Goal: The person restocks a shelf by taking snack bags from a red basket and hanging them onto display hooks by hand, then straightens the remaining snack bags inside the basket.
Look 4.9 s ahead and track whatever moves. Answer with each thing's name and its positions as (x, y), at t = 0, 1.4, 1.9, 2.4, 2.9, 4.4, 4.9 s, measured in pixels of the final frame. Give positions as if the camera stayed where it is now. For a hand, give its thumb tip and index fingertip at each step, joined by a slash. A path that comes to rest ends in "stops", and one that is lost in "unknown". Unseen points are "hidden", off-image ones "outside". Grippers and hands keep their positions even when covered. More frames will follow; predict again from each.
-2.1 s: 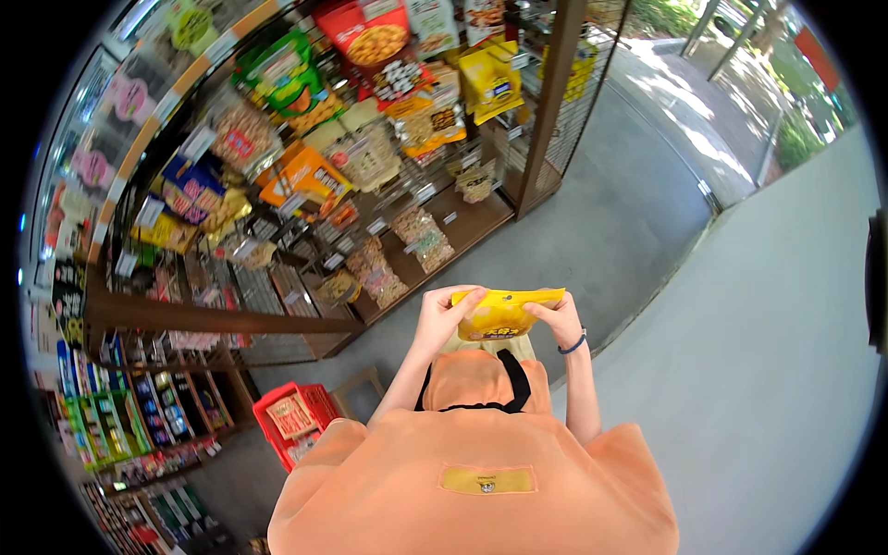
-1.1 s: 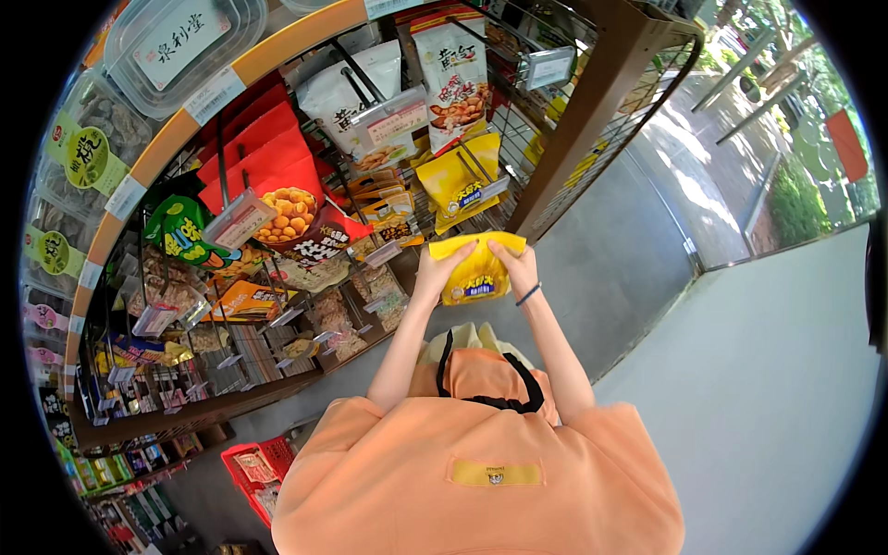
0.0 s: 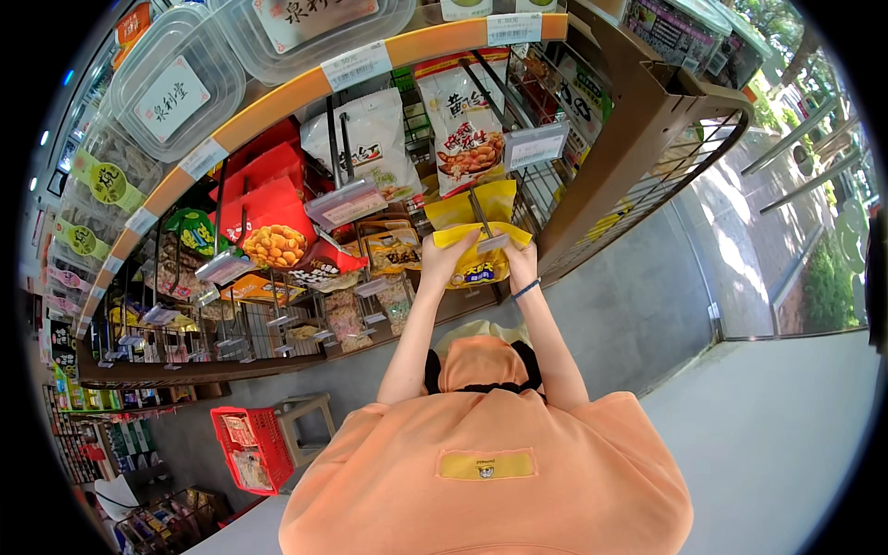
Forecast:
left hand: (476, 234)/(473, 231) (468, 221)/(462, 215) (468, 265)/(448, 256) (464, 357)/(456, 345) (407, 473)/(407, 472) (294, 485)/(295, 482) (295, 504)/(298, 501)
right hand: (498, 237)/(495, 228) (491, 210)/(493, 203) (497, 240)/(507, 231) (502, 333)/(508, 325) (505, 392)/(507, 389) (326, 415)/(329, 414) (309, 458)/(311, 455)

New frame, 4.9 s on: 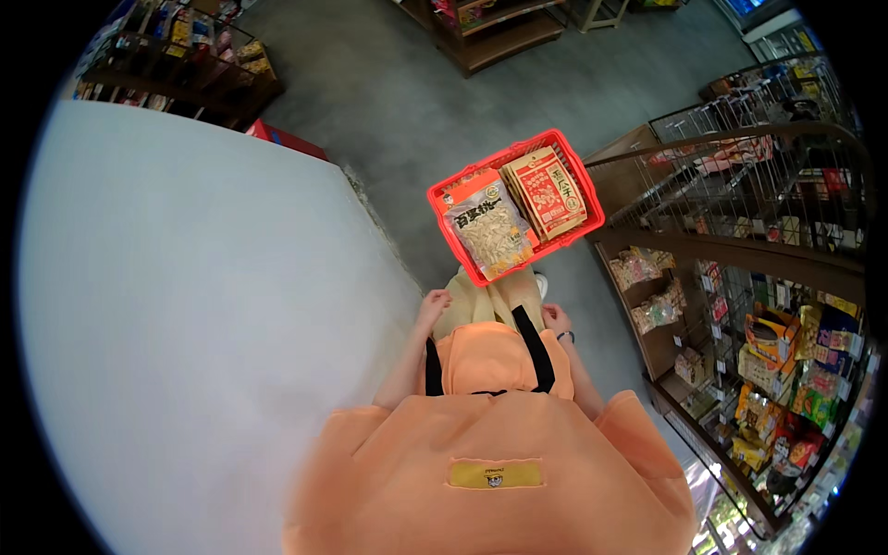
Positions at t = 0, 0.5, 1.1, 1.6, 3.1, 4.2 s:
clear sunflower seed bag with orange top: (487, 225) (483, 225) (484, 226) (492, 231) (638, 418) (676, 313)
left hand: (449, 296)/(449, 292) (443, 228)/(439, 226) (453, 223)/(452, 226) (456, 224)/(459, 223) (630, 396)/(631, 390) (663, 297)/(662, 296)
right hand: (544, 309)/(544, 306) (517, 222)/(524, 216) (499, 208)/(505, 218) (517, 219)/(517, 225) (628, 421)/(629, 417) (669, 320)/(667, 317)

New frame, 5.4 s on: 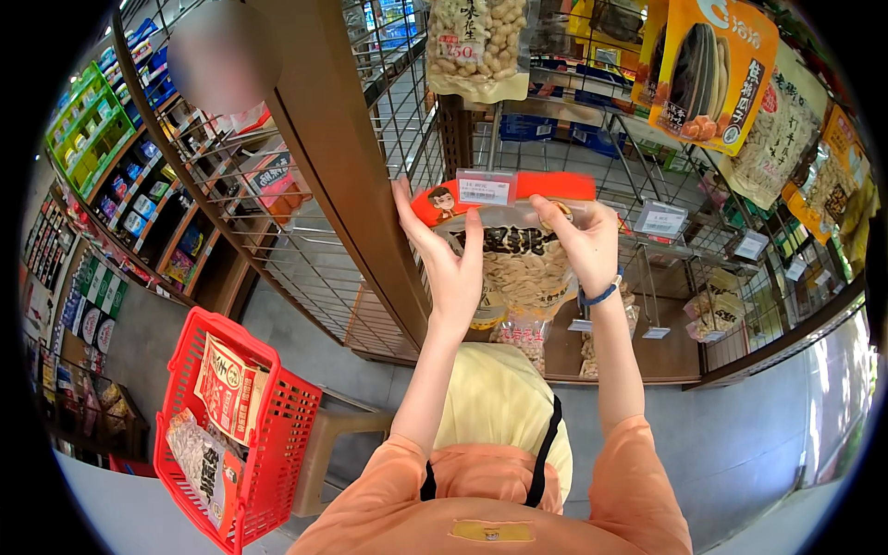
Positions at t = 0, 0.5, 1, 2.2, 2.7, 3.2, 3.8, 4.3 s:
clear sunflower seed bag with orange top: (511, 247) (516, 244) (508, 241) (498, 229) (497, 197) (496, 186) (508, 182) (468, 180)
left hand: (474, 212)/(405, 184) (488, 194)/(448, 170) (481, 190)/(456, 167) (476, 160)/(461, 139) (477, 137)/(428, 122) (474, 125)/(454, 112) (478, 140)/(454, 115) (418, 448)/(412, 414)
right hand: (538, 203)/(535, 204) (534, 195)/(532, 189) (526, 196)/(524, 188) (524, 180)/(519, 180) (523, 150)/(520, 157) (520, 141)/(518, 147) (520, 147)/(518, 150) (543, 185)/(556, 168)

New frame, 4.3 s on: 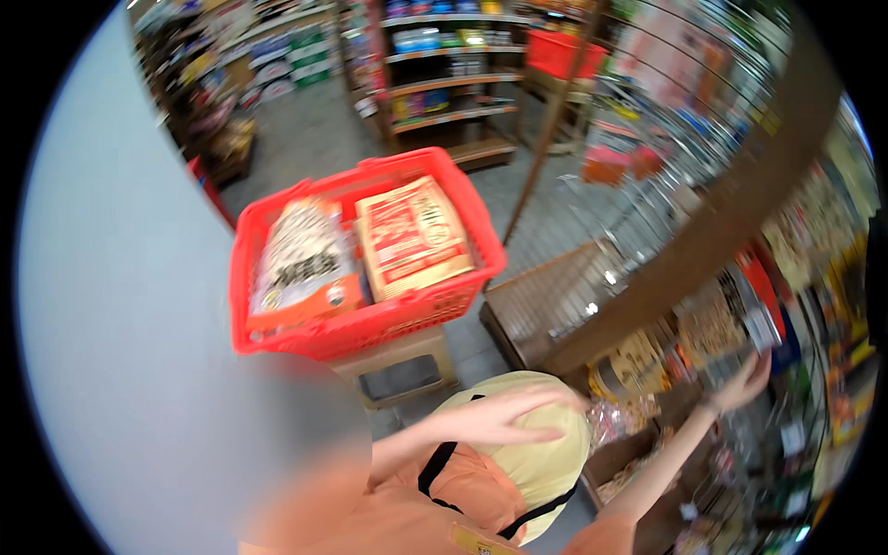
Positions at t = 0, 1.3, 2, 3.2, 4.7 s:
clear sunflower seed bag with orange top: (304, 266) (304, 266) (304, 266) (304, 266) (338, 227)
left hand: (553, 441)/(577, 415) (304, 348)/(288, 330) (315, 354)/(312, 337) (218, 478)/(224, 472) (349, 258)/(378, 236)
right hand: (754, 372)/(767, 370) (447, 318)/(480, 293) (485, 390)/(508, 357) outside (345, 312)/(359, 330)

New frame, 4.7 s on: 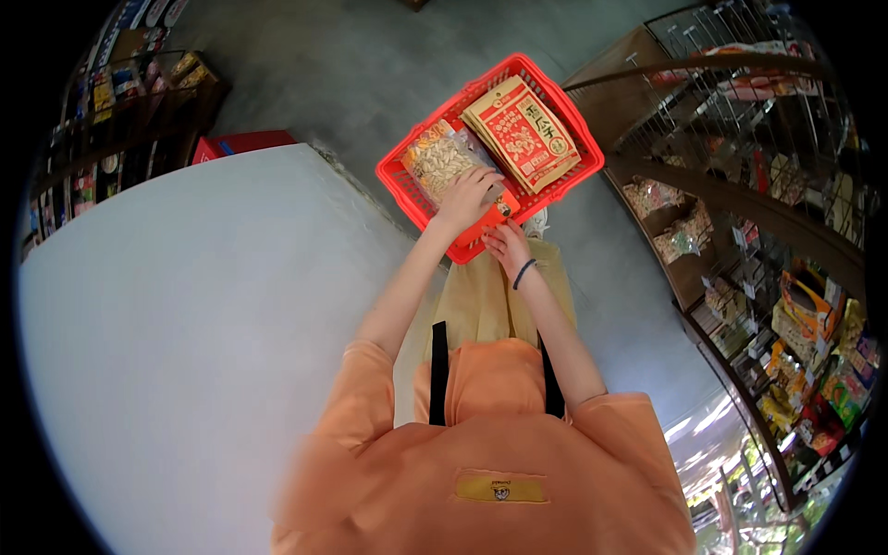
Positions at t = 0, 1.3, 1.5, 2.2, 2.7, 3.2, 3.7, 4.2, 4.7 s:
clear sunflower seed bag with orange top: (455, 178) (452, 226) (480, 259) (572, 359) (630, 398) (635, 388) (677, 314) (698, 243) (705, 225)
left hand: (488, 202)/(498, 180) (427, 221)/(409, 212) (440, 261)/(446, 243) (554, 359)/(560, 348) (639, 396)/(638, 388) (646, 382)/(643, 374) (688, 305)/(692, 284) (706, 229)/(705, 224) (721, 216)/(722, 209)
right hand: (499, 227)/(502, 222) (490, 244)/(493, 232) (536, 273)/(533, 263) (621, 385)/(598, 378) (660, 421)/(643, 418) (661, 402)/(652, 413) (693, 326)/(682, 325) (708, 248)/(706, 242) (727, 232)/(727, 224)

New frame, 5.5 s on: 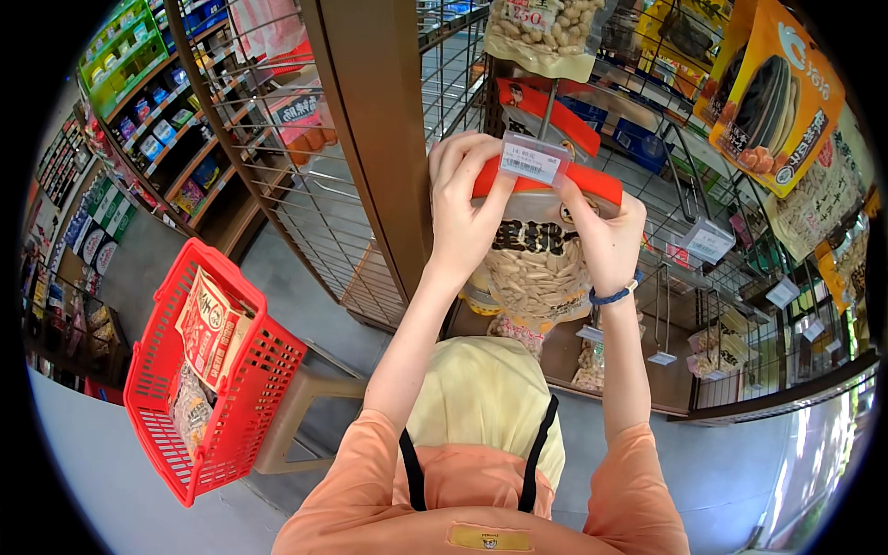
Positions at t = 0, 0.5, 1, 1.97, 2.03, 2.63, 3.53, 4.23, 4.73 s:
clear sunflower seed bag with orange top: (534, 243) (529, 238) (510, 237) (504, 216) (505, 214) (516, 194) (530, 201) (525, 189) (525, 189)
left hand: (509, 170)/(503, 153) (515, 165)/(512, 140) (531, 168)/(526, 141) (514, 243)/(494, 217) (511, 240)/(492, 215) (508, 202)/(494, 195) (431, 265)/(404, 256) (441, 290)/(387, 261) (460, 333)/(407, 292)
right hand: (565, 183)/(560, 174) (570, 175)/(566, 165) (580, 177)/(580, 165) (591, 165)/(587, 161) (591, 165)/(588, 159) (586, 141)/(586, 135) (563, 214)/(561, 207) (459, 345)/(467, 313) (395, 441)/(394, 385)

